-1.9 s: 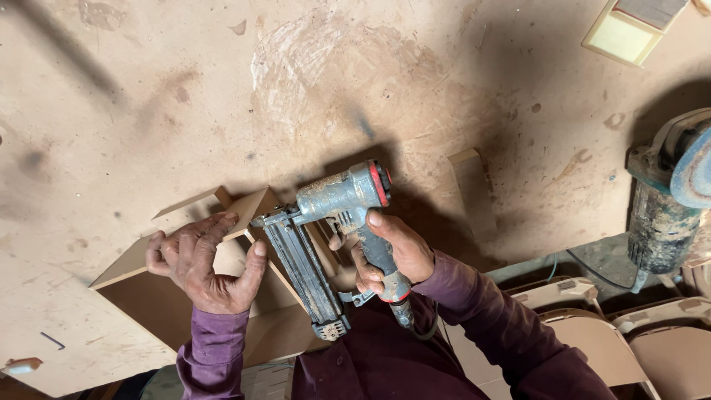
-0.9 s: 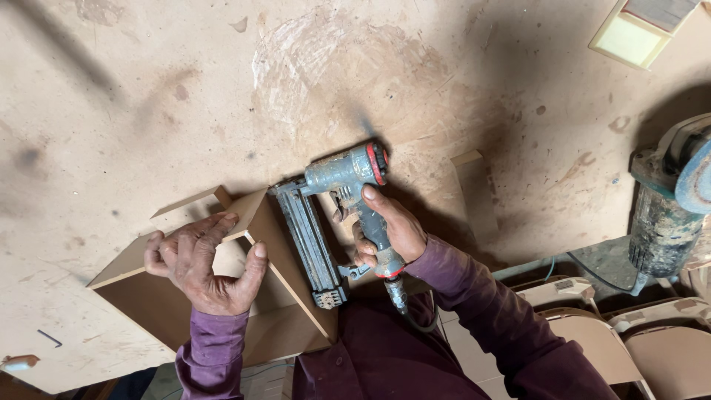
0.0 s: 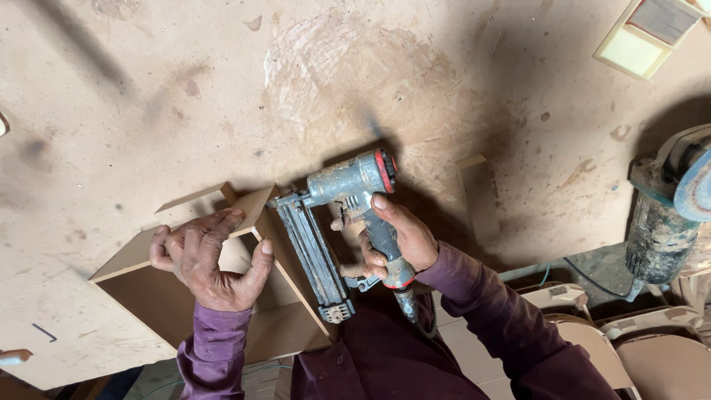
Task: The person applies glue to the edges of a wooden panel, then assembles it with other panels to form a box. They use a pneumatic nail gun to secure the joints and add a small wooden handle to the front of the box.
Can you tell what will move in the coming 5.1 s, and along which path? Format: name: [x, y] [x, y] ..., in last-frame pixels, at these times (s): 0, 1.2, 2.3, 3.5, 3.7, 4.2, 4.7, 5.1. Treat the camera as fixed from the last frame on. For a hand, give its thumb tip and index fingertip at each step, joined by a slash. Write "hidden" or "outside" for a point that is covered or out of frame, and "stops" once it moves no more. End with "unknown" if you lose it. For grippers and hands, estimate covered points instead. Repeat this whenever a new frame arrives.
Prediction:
blue-grey pneumatic nail gun with red trim: [344, 217] [375, 163] [313, 127] [301, 135] [294, 133] [295, 135] [305, 140] [315, 136]
left hand: [272, 240]/[241, 217] [279, 246]/[229, 224] [298, 250]/[252, 233] stops
right hand: [384, 196]/[357, 228] [393, 130]/[397, 179] [272, 97]/[302, 104] [273, 102]/[322, 134] [263, 100]/[305, 129] [268, 108]/[326, 140] [289, 109]/[333, 144] [295, 103]/[332, 131]

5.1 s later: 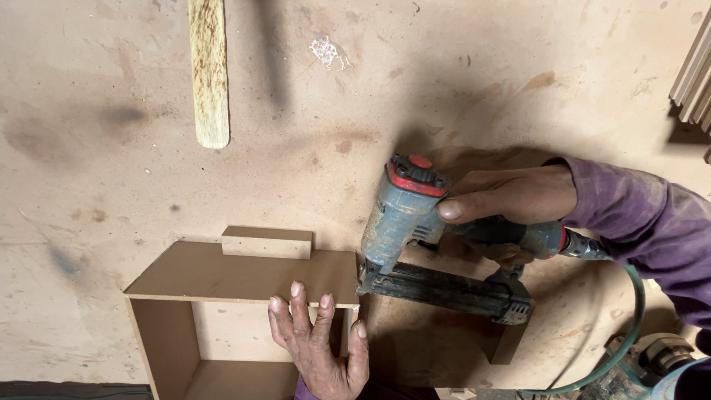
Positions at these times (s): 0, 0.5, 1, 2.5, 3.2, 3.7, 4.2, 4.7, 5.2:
blue-grey pneumatic nail gun with red trim: [433, 237] [426, 238] [475, 249] [426, 367] [425, 365] [425, 358] [402, 356] outside outside
left hand: [357, 325]/[323, 295] [358, 325]/[324, 296] [359, 327]/[318, 310] [92, 333]/[93, 288] [165, 303]/[171, 249] [173, 299]/[176, 247] [160, 309]/[166, 244] [140, 340]/[104, 293] outside/[190, 392]
right hand: [447, 211]/[436, 231] [433, 216]/[437, 253] [500, 237]/[470, 218] [416, 386]/[425, 369] [409, 382]/[439, 363] [409, 369]/[442, 361] [379, 381]/[417, 357] outside outside

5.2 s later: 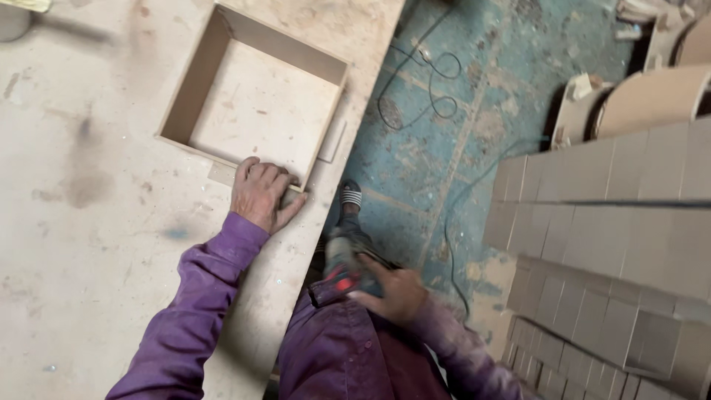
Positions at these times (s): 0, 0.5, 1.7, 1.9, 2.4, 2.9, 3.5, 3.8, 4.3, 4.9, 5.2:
blue-grey pneumatic nail gun with red trim: [350, 272] [251, 263] [254, 270] stops
left hand: [305, 197]/[294, 178] [308, 193]/[295, 185] [286, 190]/[291, 181] [286, 193]/[291, 180] [312, 169]/[300, 158] [310, 169]/[297, 166] stops
right hand: [353, 297]/[363, 255] [248, 291]/[242, 252] [300, 189]/[307, 182] [300, 190]/[306, 184] [301, 190]/[308, 183] [300, 193]/[306, 185] [302, 190]/[307, 182] [296, 205]/[313, 176] [299, 212]/[326, 180] [296, 223]/[323, 188] [274, 268]/[283, 249]

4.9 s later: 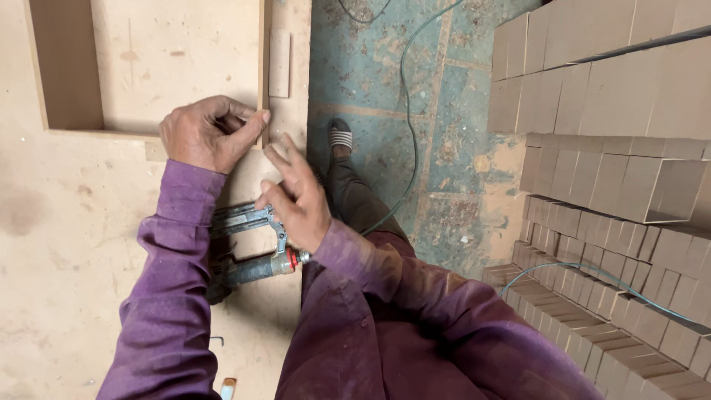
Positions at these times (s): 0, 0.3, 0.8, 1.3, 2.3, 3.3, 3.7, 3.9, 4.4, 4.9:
blue-grey pneumatic nail gun with red trim: [241, 251] [241, 251] [240, 254] [284, 237] [289, 215] [293, 214] [293, 203] stops
left hand: [264, 113]/[248, 115] [266, 114]/[250, 117] [267, 114]/[251, 112] [268, 114]/[250, 107] [269, 113]/[251, 104] stops
right hand: [268, 188]/[288, 135] [263, 240]/[265, 217] [263, 285]/[235, 240] [295, 279]/[295, 221] [300, 253]/[301, 200] [305, 253]/[305, 202] [302, 243]/[303, 192] [300, 241]/[300, 190] stops

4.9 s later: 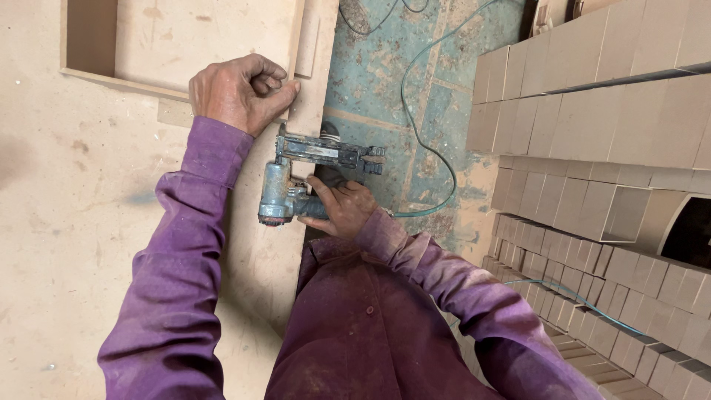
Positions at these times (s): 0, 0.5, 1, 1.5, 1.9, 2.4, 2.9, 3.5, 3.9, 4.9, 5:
blue-grey pneumatic nail gun with red trim: [304, 179] [308, 181] [308, 180] [309, 180] [326, 204] [387, 176] [325, 176] [324, 177] stops
right hand: [300, 220]/[309, 171] [308, 223]/[316, 173] [309, 223]/[315, 172] [309, 223]/[316, 172] [327, 244]/[335, 190] [400, 193]/[384, 200] [363, 172]/[320, 182] [362, 172]/[312, 180] [364, 171]/[312, 180] [357, 166]/[309, 177] [357, 165]/[309, 176]

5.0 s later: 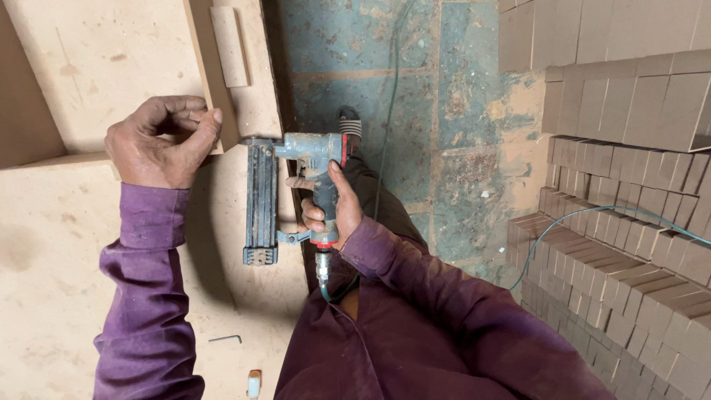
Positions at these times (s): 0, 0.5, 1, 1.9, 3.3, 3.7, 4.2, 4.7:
blue-grey pneumatic nail gun with red trim: [298, 183] [299, 182] [304, 184] [328, 169] [210, 253] [205, 257] [192, 270] [192, 270]
left hand: [213, 112]/[198, 106] [213, 113]/[197, 104] [213, 113]/[198, 107] [213, 120]/[202, 111] [51, 174]/[20, 156] [47, 160]/[33, 160] [40, 164]/[28, 165] [55, 163]/[40, 164]
right hand: [335, 162]/[289, 185] [335, 161]/[293, 185] [342, 165]/[293, 187] [379, 152]/[323, 169] [234, 290]/[196, 246] [231, 298]/[191, 253] [39, 138]/outside [36, 142]/outside

